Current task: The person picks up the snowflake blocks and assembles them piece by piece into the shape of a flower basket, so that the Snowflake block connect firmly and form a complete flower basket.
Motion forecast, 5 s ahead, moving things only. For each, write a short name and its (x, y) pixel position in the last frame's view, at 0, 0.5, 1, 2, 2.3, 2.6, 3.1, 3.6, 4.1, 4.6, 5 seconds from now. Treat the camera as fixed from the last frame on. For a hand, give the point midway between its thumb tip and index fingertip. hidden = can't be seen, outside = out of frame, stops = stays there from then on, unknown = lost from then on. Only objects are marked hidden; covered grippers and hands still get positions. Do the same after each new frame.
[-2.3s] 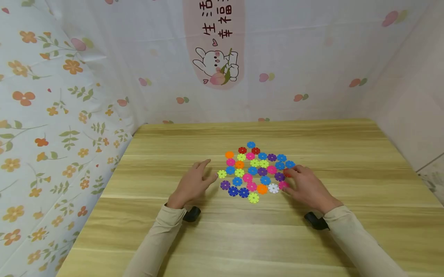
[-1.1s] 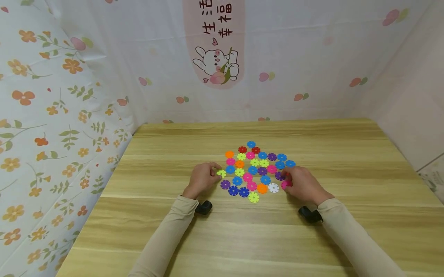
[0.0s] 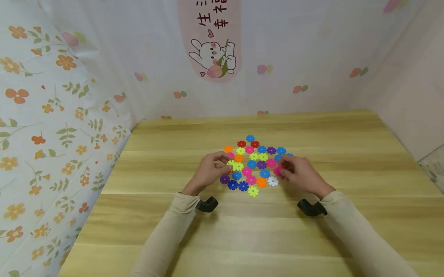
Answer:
yellow-green snowflake block: (232, 165) (238, 165) (242, 164) (244, 162) (245, 164) (245, 167) (242, 171) stops
pink snowflake block: (278, 171) (266, 166) (258, 163) (253, 160) (251, 162) (249, 165) (248, 164) (245, 162) stops
left hand: (236, 166) (241, 164) (247, 162) (247, 161) (248, 162) (248, 165) (245, 168) stops
right hand: (282, 172) (268, 169) (260, 166) (256, 162) (255, 164) (253, 165) (259, 166) (274, 181) stops

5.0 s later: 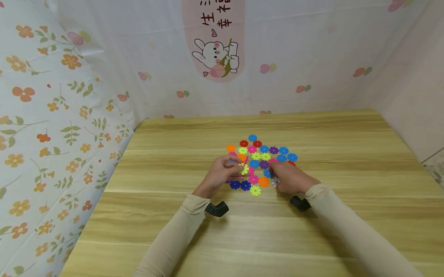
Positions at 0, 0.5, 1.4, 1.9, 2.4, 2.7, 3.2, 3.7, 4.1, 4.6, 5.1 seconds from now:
pink snowflake block: (246, 161) (246, 161) (251, 162) (252, 163) (251, 163) (252, 165) (243, 163) (238, 164) (241, 166) (244, 165) (247, 165)
white snowflake block: (275, 182) (276, 179) (260, 168) (259, 169) (258, 168) (256, 169) (249, 165) (244, 164) (247, 165) (250, 164) (252, 163)
orange snowflake block: (264, 182) (264, 182) (264, 182) (264, 182) (264, 182) (264, 182) (264, 182) (263, 181) (265, 181) (258, 169) (257, 168)
right hand: (278, 181) (278, 181) (261, 170) (259, 170) (258, 170) (257, 171) (265, 173) (263, 183) (267, 182) (259, 171) (258, 170)

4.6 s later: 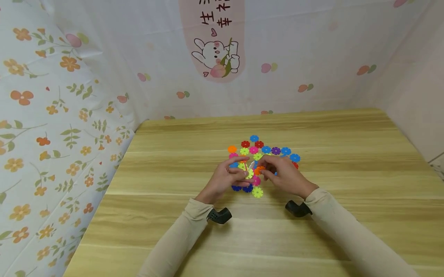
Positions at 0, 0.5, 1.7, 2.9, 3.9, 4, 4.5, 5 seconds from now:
pink snowflake block: (246, 166) (248, 166) (245, 171) (242, 172) (244, 172) (244, 172) (244, 172) (239, 174)
light blue snowflake block: hidden hidden hidden (276, 177) (263, 176) (263, 176) (262, 174) (257, 174)
left hand: (251, 165) (255, 167) (258, 174) stops
right hand: (261, 172) (260, 172) (261, 173) (275, 178) (263, 180) (264, 180) (263, 179) (260, 177)

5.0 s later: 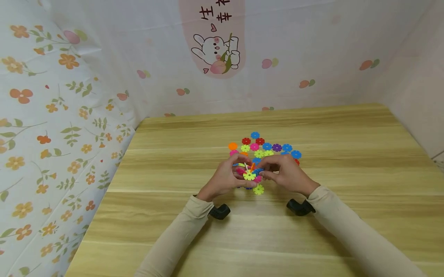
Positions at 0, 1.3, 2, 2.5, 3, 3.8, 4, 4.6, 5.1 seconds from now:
white snowflake block: (246, 167) (238, 168) (236, 171) (238, 172) (237, 171) (234, 170) (235, 171) hidden hidden
orange snowflake block: (253, 167) (244, 166) (241, 166) (243, 167) (245, 166) (236, 164) stops
light blue snowflake block: (258, 171) (250, 165) (246, 166) (249, 167) (251, 166) (243, 163) stops
yellow-green snowflake block: (259, 189) (258, 188) (259, 182) (258, 171) (257, 170) (249, 164) (249, 165) hidden hidden
right hand: (261, 175) (260, 191) (262, 182) (260, 172) (260, 173) (258, 177) (256, 177) (261, 179) (262, 174)

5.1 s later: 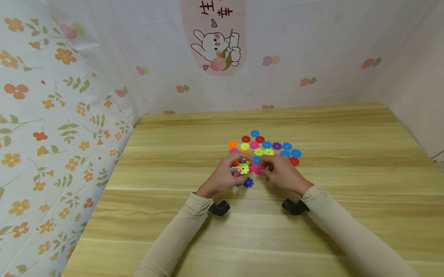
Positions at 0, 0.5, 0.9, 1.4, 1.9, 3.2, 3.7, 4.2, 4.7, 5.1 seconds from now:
orange snowflake block: (237, 163) (238, 163) (240, 164) (241, 165) (242, 165) (233, 169) (231, 168) (230, 170) (234, 170) (234, 170)
light blue snowflake block: (242, 161) (243, 160) (246, 162) (247, 164) (246, 162) (236, 161) stops
pink snowflake block: (258, 170) (256, 167) (257, 167) (257, 168) (257, 167) (250, 163) stops
dark blue snowflake block: (248, 182) (248, 182) (248, 182) (248, 182) (248, 182) (248, 182) (250, 182) (253, 178) (253, 167) (253, 166)
right hand: (262, 173) (259, 171) (258, 170) (257, 172) (259, 171) (256, 176) (250, 186) (257, 179) (255, 170) (255, 169)

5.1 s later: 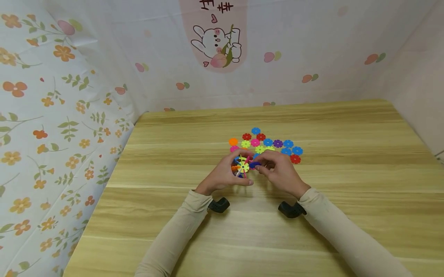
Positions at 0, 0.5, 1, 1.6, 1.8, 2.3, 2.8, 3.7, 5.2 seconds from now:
yellow-green snowflake block: (243, 167) (245, 168) (240, 169) (232, 160) (234, 160) (235, 159) (238, 160) (242, 159) (253, 164)
pink snowflake block: (246, 175) (247, 176) (242, 177) (235, 167) (236, 167) (237, 166) (241, 166) (247, 165) (260, 170)
white snowflake block: (238, 174) (240, 175) (235, 175) (227, 166) (229, 166) (230, 166) (233, 166) (238, 165) (253, 172)
orange snowflake block: (235, 168) (236, 169) (232, 169) (223, 162) (224, 162) (226, 162) (230, 163) (234, 162) (246, 170)
light blue snowflake block: (237, 161) (238, 162) (234, 162) (225, 156) (226, 156) (228, 155) (230, 157) (234, 156) (242, 162)
pink snowflake block: (249, 158) (251, 159) (246, 162) (235, 154) (236, 154) (237, 153) hidden hidden hidden
dark blue snowflake block: (254, 165) (254, 166) (250, 167) (241, 158) (242, 157) (245, 157) (246, 157) (250, 155) (259, 157)
dark blue snowflake block: hidden hidden hidden (238, 179) (238, 180) (243, 178) (252, 163) (254, 160) (263, 161)
left hand: (256, 168) (258, 168) (253, 170) (244, 161) (246, 161) (248, 161) (251, 160) (255, 157) (256, 161)
right hand: (256, 167) (255, 168) (251, 170) (239, 180) (239, 181) (246, 180) (254, 166) (256, 163) (265, 164)

